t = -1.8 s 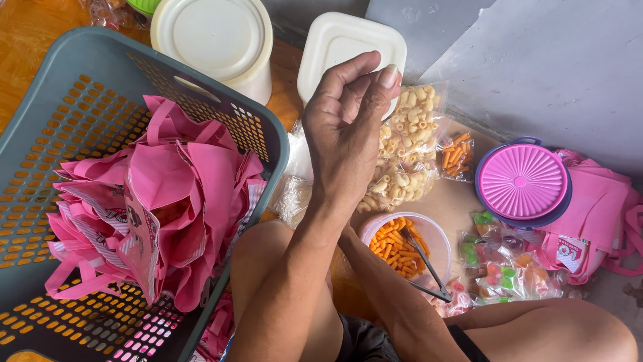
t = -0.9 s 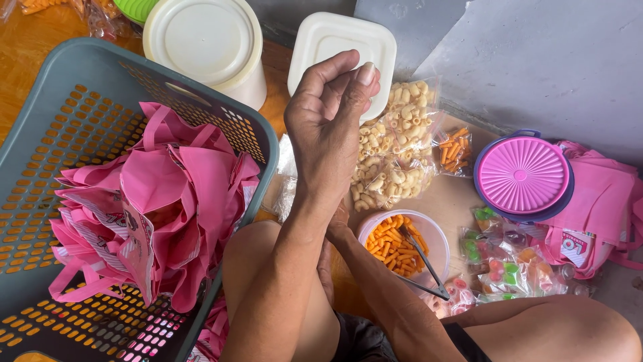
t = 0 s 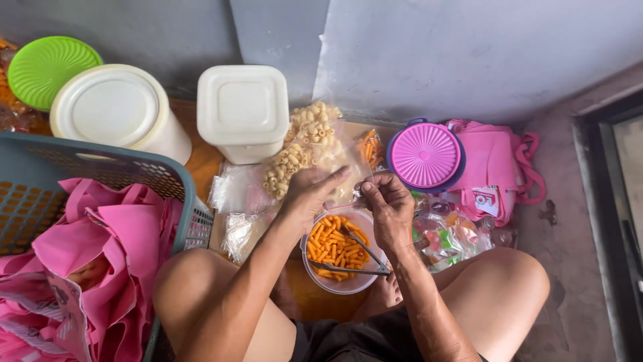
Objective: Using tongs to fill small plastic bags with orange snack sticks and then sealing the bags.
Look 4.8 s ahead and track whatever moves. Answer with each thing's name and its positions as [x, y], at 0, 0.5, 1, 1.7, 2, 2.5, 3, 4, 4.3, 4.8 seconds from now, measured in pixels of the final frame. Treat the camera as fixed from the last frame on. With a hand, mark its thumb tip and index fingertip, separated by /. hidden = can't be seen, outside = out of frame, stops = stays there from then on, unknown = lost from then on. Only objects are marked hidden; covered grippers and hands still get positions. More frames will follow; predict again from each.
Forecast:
metal tongs: [357, 258] [352, 253] [374, 258] [376, 229] [378, 226] [371, 225] [388, 235] [375, 234] [372, 209] [361, 200]
small clear plastic bag: [342, 176] [347, 170] [324, 162] [336, 164] [345, 161] [349, 169] [350, 167] [357, 170] [360, 179] [349, 188]
left hand: [345, 173]/[333, 177] [356, 176]/[345, 171] [334, 166]/[328, 164] [340, 170]/[337, 168] [352, 179]/[347, 174] [353, 183]/[344, 184] [353, 181]/[347, 174] [365, 195]/[355, 186] [362, 193]/[359, 197] [325, 181]/[341, 196]
right hand: [364, 183]/[367, 183] [363, 273]/[371, 259] [389, 278]/[392, 265] [388, 255]/[380, 250] [389, 252]/[379, 245] [379, 262]/[382, 233] [398, 263]/[406, 234] [372, 253]/[382, 231] [373, 238]/[383, 218] [368, 230]/[376, 207]

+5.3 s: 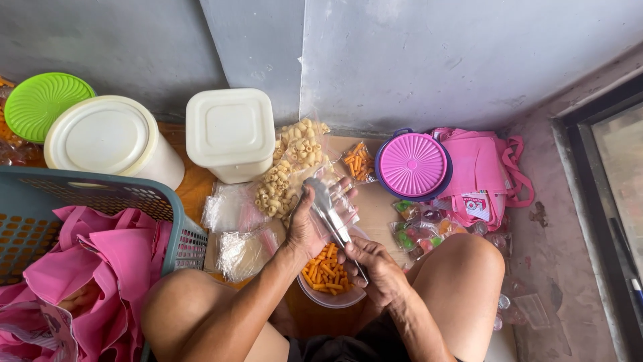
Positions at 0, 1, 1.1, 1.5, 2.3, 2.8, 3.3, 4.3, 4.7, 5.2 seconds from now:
metal tongs: [335, 224] [326, 224] [332, 230] [357, 266] [350, 241] [356, 241] [328, 267] [344, 237] [339, 225] [349, 260]
small clear plastic bag: [321, 196] [306, 196] [290, 179] [288, 187] [289, 190] [299, 190] [288, 188] [305, 197] [305, 195] [284, 190]
left hand: [308, 194]/[331, 173] [319, 185]/[321, 187] [302, 170]/[304, 176] [296, 172]/[294, 183] [291, 175]/[297, 182] [296, 179]/[306, 186] [293, 174]/[299, 181] [304, 188]/[316, 181] [306, 184]/[318, 190] [290, 177]/[298, 181]
right hand: [348, 248]/[343, 250] [335, 247]/[337, 231] [340, 260]/[349, 240] [373, 284]/[373, 265] [362, 268]/[371, 245] [364, 270]/[378, 236] [347, 283]/[349, 271] [354, 261]/[364, 234] [346, 251]/[357, 224] [363, 282]/[368, 264]

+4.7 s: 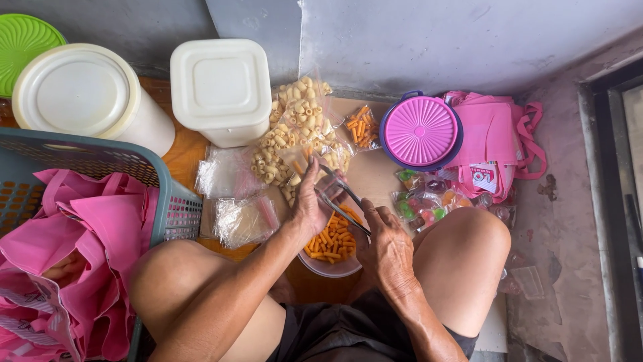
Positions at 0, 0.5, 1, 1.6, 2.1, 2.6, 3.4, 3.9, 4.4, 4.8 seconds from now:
metal tongs: [344, 202] [352, 236] [361, 239] [361, 231] [355, 213] [358, 220] [355, 213] [354, 210] [362, 220] [346, 238]
small clear plastic bag: [308, 168] [286, 162] [286, 162] [286, 163] [296, 169] [294, 166] [300, 171] [305, 163] [295, 158] [288, 156]
left hand: [310, 156]/[322, 163] [292, 148]/[300, 152] [290, 149]/[298, 155] [290, 150]/[297, 157] [298, 156]/[308, 164] [294, 151]/[305, 159] [283, 154]/[299, 153] [320, 167]/[321, 159] [315, 156]/[308, 152] [304, 151]/[306, 153]
right hand: [350, 230]/[363, 202] [365, 260]/[370, 241] [370, 264]/[378, 252] [380, 258]/[383, 241] [367, 244]/[378, 214] [370, 234]/[371, 231] [365, 245]/[376, 216] [368, 242]/[376, 214] [370, 250]/[382, 221] [363, 254]/[364, 242]

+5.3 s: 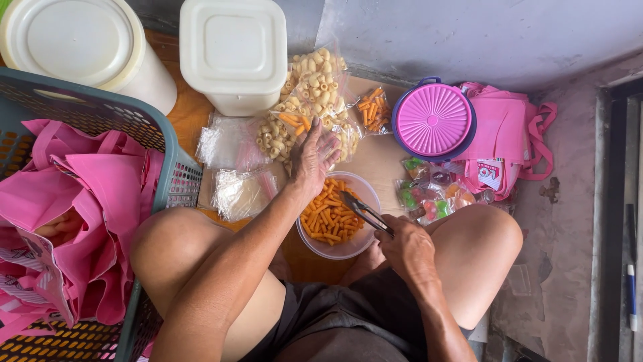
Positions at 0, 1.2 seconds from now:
metal tongs: [367, 214] [346, 233]
right hand: [375, 234]/[382, 219] [371, 250]/[369, 235]

